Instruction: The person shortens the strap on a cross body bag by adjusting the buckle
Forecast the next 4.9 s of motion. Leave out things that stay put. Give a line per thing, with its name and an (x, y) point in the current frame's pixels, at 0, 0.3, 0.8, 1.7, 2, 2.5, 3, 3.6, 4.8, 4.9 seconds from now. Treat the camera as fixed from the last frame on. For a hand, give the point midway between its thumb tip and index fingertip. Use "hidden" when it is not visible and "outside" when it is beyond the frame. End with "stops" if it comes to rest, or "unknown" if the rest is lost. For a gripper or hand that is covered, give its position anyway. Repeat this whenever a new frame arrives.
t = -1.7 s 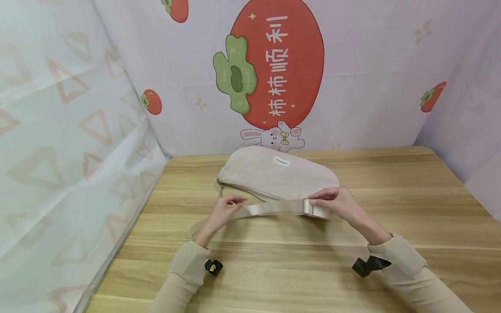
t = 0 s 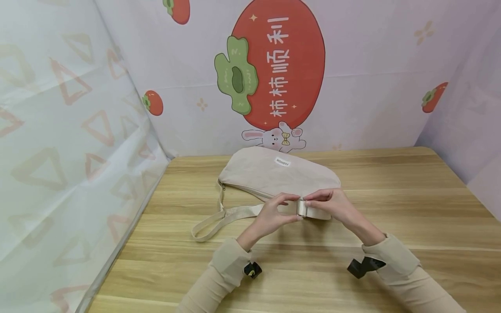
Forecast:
right hand: (305, 202) (305, 202) (311, 201) (315, 203) (313, 204) (309, 205) (308, 205) (316, 206) stops

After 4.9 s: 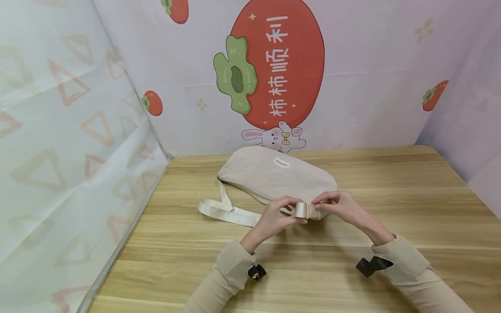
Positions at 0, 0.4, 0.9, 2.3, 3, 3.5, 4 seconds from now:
left hand: (306, 214) (309, 215) (309, 216) (309, 215) (303, 216) (290, 215) (278, 217)

